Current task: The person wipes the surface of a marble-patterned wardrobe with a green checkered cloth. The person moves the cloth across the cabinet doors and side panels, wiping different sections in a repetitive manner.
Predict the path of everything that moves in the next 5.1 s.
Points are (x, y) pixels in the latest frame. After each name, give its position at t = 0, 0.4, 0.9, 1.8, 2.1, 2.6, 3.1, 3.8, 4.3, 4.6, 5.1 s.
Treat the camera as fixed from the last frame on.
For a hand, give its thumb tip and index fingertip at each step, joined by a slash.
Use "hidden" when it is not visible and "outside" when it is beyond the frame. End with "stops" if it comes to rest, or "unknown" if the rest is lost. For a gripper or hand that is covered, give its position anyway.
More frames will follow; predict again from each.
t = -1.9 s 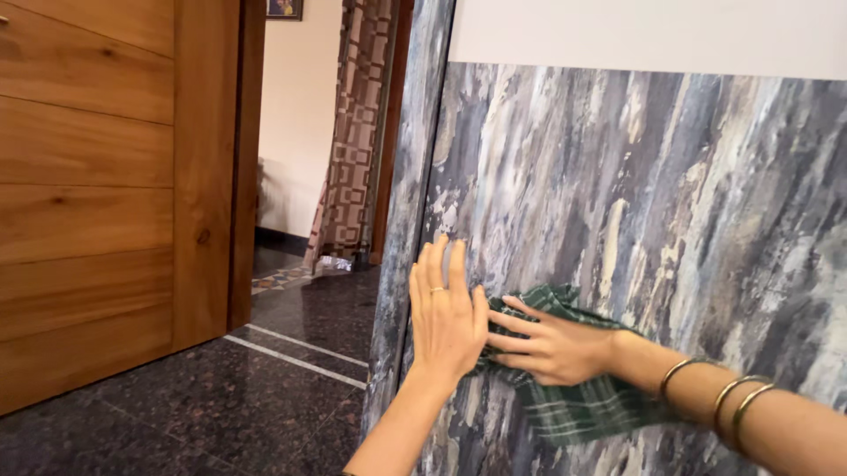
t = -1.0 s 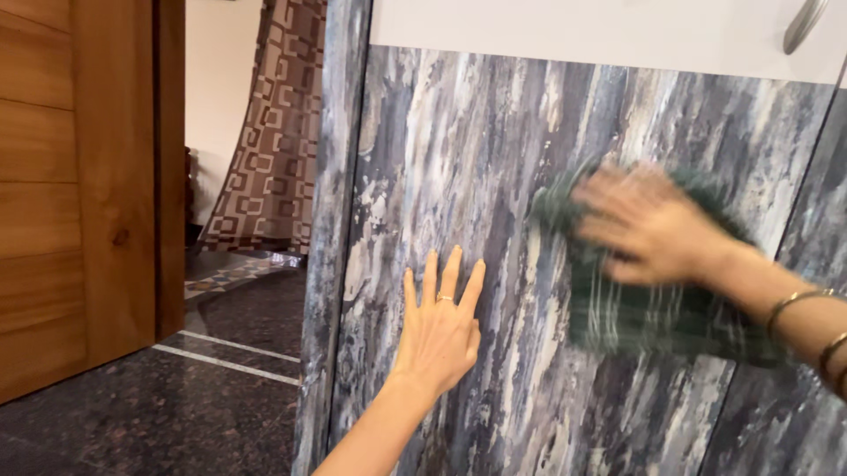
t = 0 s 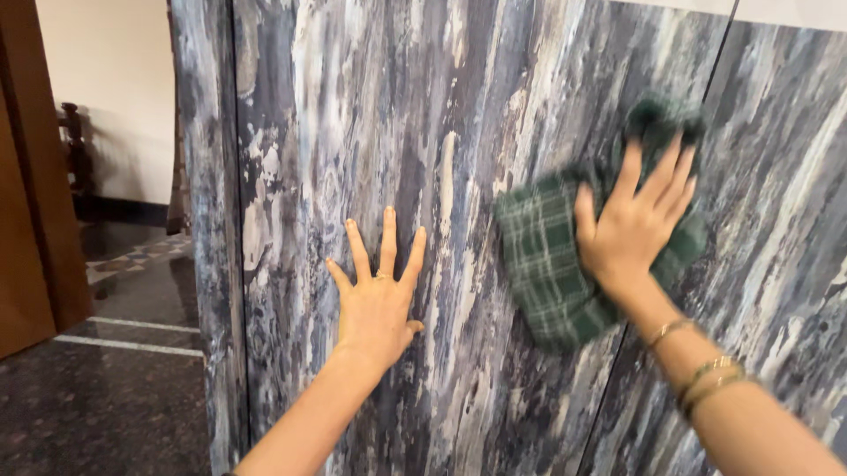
green checkered cloth: (598, 231) (591, 335) (587, 311) (417, 328) (438, 250) (312, 369) (311, 375) (347, 405) (513, 255) (461, 273) (500, 286)
left hand: (418, 330)/(419, 230) (416, 329)/(421, 227) (415, 326)/(415, 228) (246, 318)/(186, 220) (238, 325)/(194, 220) (201, 326)/(197, 222) (186, 331)/(192, 230) (205, 336)/(231, 248) (227, 322)/(233, 233) (243, 319)/(248, 233) (321, 318)/(348, 242)
right hand: (583, 193)/(635, 148) (559, 308)/(607, 261) (562, 274)/(598, 234) (403, 303)/(378, 274) (412, 222)/(423, 188) (280, 338)/(247, 314) (285, 347)/(259, 315) (308, 372)/(272, 361) (501, 220)/(554, 183) (442, 236)/(470, 191) (476, 264)/(486, 217)

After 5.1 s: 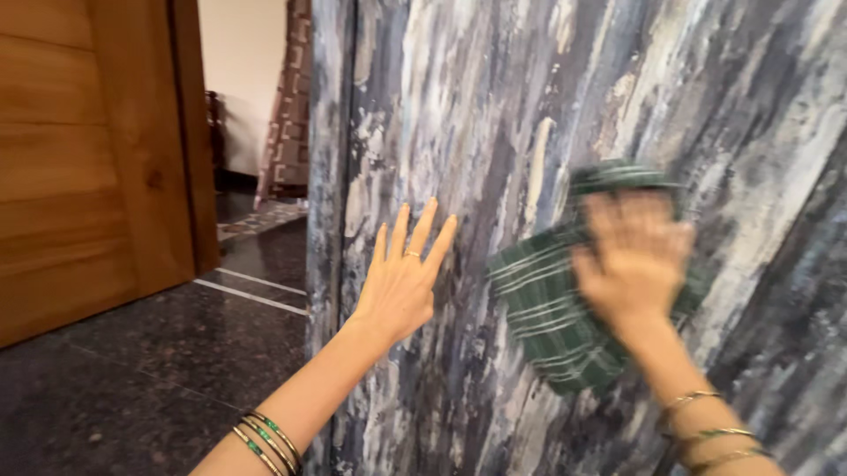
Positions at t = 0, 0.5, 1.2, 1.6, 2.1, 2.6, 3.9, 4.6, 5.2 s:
green checkered cloth: (598, 278) (683, 425) (654, 421) (607, 316) (571, 286) (470, 354) (407, 392) (498, 380) (575, 432)
left hand: (417, 286)/(450, 217) (436, 308)/(494, 252) (438, 291)/(480, 248) (433, 287)/(472, 247) (339, 270)/(345, 208) (330, 326)/(323, 227) (307, 352)/(322, 256) (362, 332)/(370, 264) (434, 357)/(475, 300)
right hand: (573, 252)/(591, 204) (649, 416)/(626, 374) (614, 399)/(586, 362) (584, 300)/(598, 250) (545, 270)/(559, 220) (436, 337)/(411, 301) (393, 357)/(351, 346) (479, 359)/(447, 334) (552, 414)/(512, 396)

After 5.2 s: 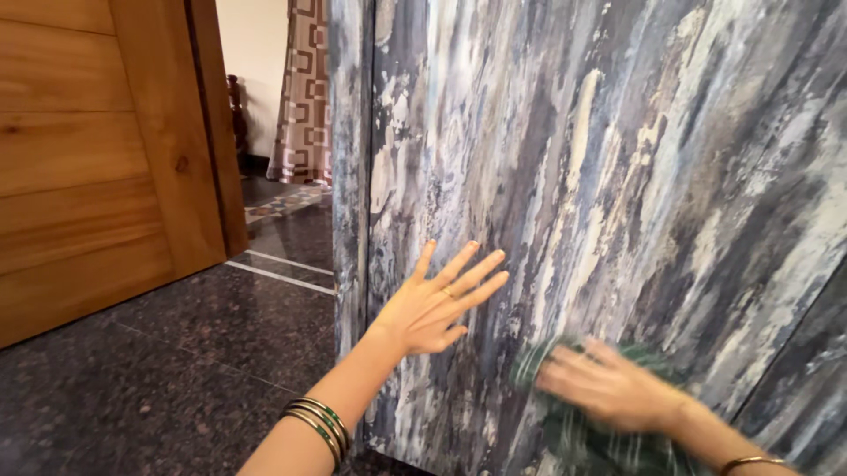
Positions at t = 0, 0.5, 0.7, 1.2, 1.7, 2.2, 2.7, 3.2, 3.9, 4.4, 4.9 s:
green checkered cloth: (611, 407) (656, 422) (677, 411) (645, 428) (686, 356) (635, 448) (632, 423) (643, 382) (561, 342) (448, 409) (416, 318)
left hand: (463, 333)/(506, 273) (526, 373)/(564, 279) (528, 377)/(570, 284) (517, 386)/(568, 308) (527, 398)/(561, 316) (559, 388)/(568, 315) (556, 386)/(558, 315) (477, 315)/(446, 262) (395, 303)/(328, 277) (360, 288)/(316, 284) (327, 287)/(340, 293)
right hand: (586, 389)/(544, 371) (650, 426)/(611, 401) (669, 413)/(631, 380) (618, 405)/(666, 376) (666, 326)/(736, 300) (600, 411)/(672, 396) (612, 396)/(673, 381) (630, 353)/(699, 342) (558, 327)/(605, 301) (431, 396)/(423, 364) (394, 298)/(378, 266)

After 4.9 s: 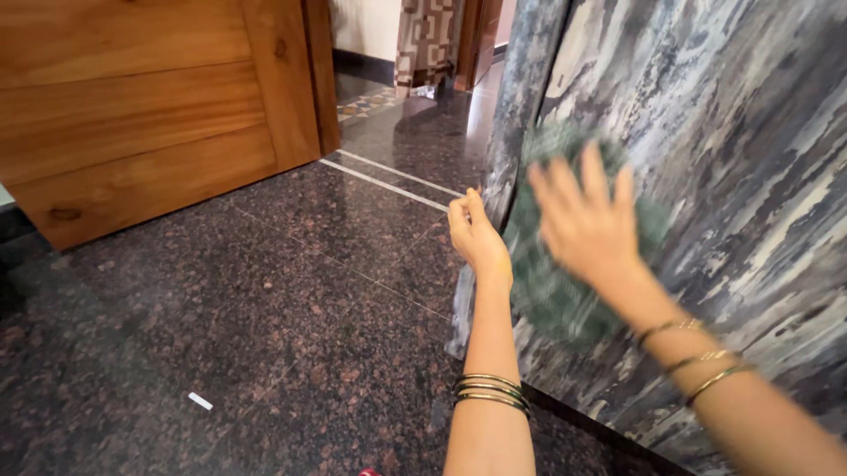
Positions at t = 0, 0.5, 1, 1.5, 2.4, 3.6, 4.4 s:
green checkered cloth: (582, 238) (581, 240) (568, 358) (679, 277) (733, 399) outside (842, 422)
left hand: (470, 193)/(480, 202) (466, 221)/(467, 212) (468, 234)/(466, 221) (501, 223)/(452, 220) (700, 260)/(646, 201) (701, 354)/(705, 260) (691, 354)/(708, 259)
right hand: (552, 213)/(542, 172) (562, 225)/(538, 188) (559, 347)/(506, 336) (656, 261)/(639, 233) (706, 377)/(709, 345) (827, 357)/outside (792, 372)/outside

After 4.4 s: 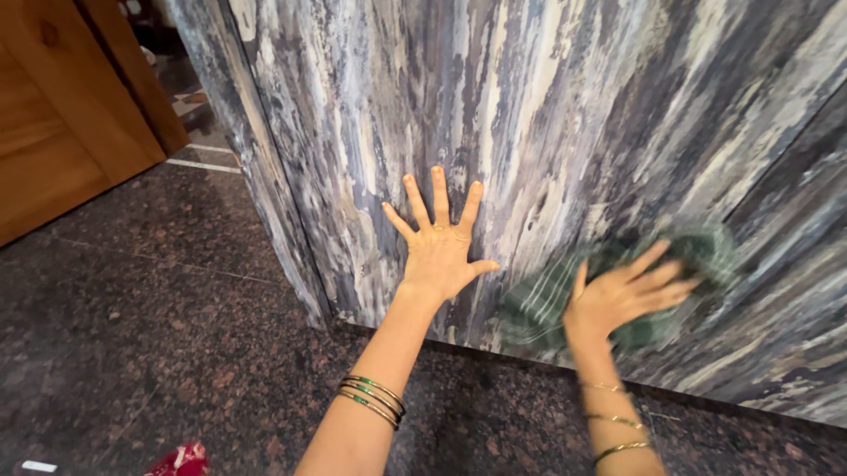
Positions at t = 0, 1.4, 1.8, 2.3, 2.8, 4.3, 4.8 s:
green checkered cloth: (615, 291) (435, 322) (390, 241) (387, 293) (370, 319) (441, 281) (517, 272)
left hand: (492, 270)/(476, 180) (262, 217)/(264, 235) (274, 221)/(279, 231) (277, 218)/(283, 227) (274, 227)/(282, 233) (313, 269)/(327, 292) (371, 278)/(360, 286)
right hand: (579, 261)/(656, 251) (411, 325)/(389, 299) (364, 236)/(350, 207) (373, 288)/(353, 262) (357, 309)/(334, 297) (434, 263)/(412, 241) (508, 268)/(488, 240)

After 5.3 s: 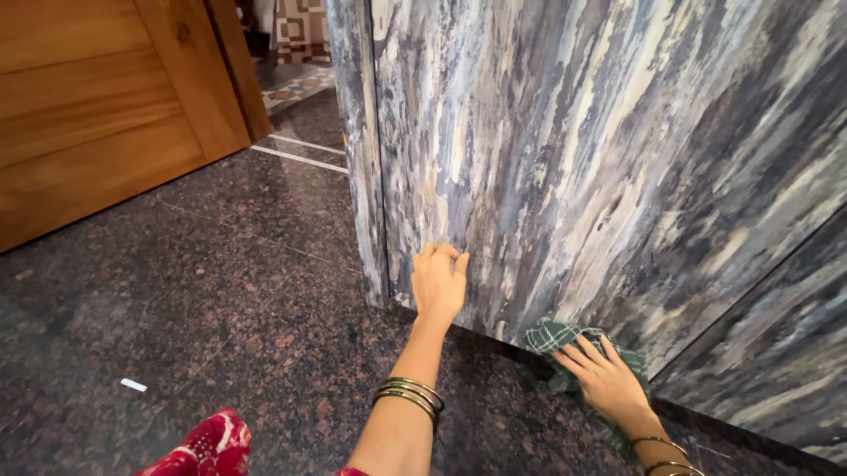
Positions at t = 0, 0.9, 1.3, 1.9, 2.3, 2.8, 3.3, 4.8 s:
green checkered cloth: (589, 370) (617, 361) (639, 318) (623, 348) (529, 319) (444, 297) (424, 311) (470, 320)
left hand: (466, 256)/(456, 258) (523, 259)/(524, 211) (530, 265)/(540, 214) (455, 272)/(447, 223) (386, 284)/(354, 254) (342, 275)/(346, 260) (335, 273)/(343, 265) (377, 283)/(378, 287)
right hand: (575, 370)/(551, 339) (634, 341)/(679, 354) (615, 278)/(692, 295) (587, 312)/(652, 329) (490, 319)/(506, 287) (427, 312)/(410, 280) (414, 323)/(391, 303) (467, 306)/(455, 283)

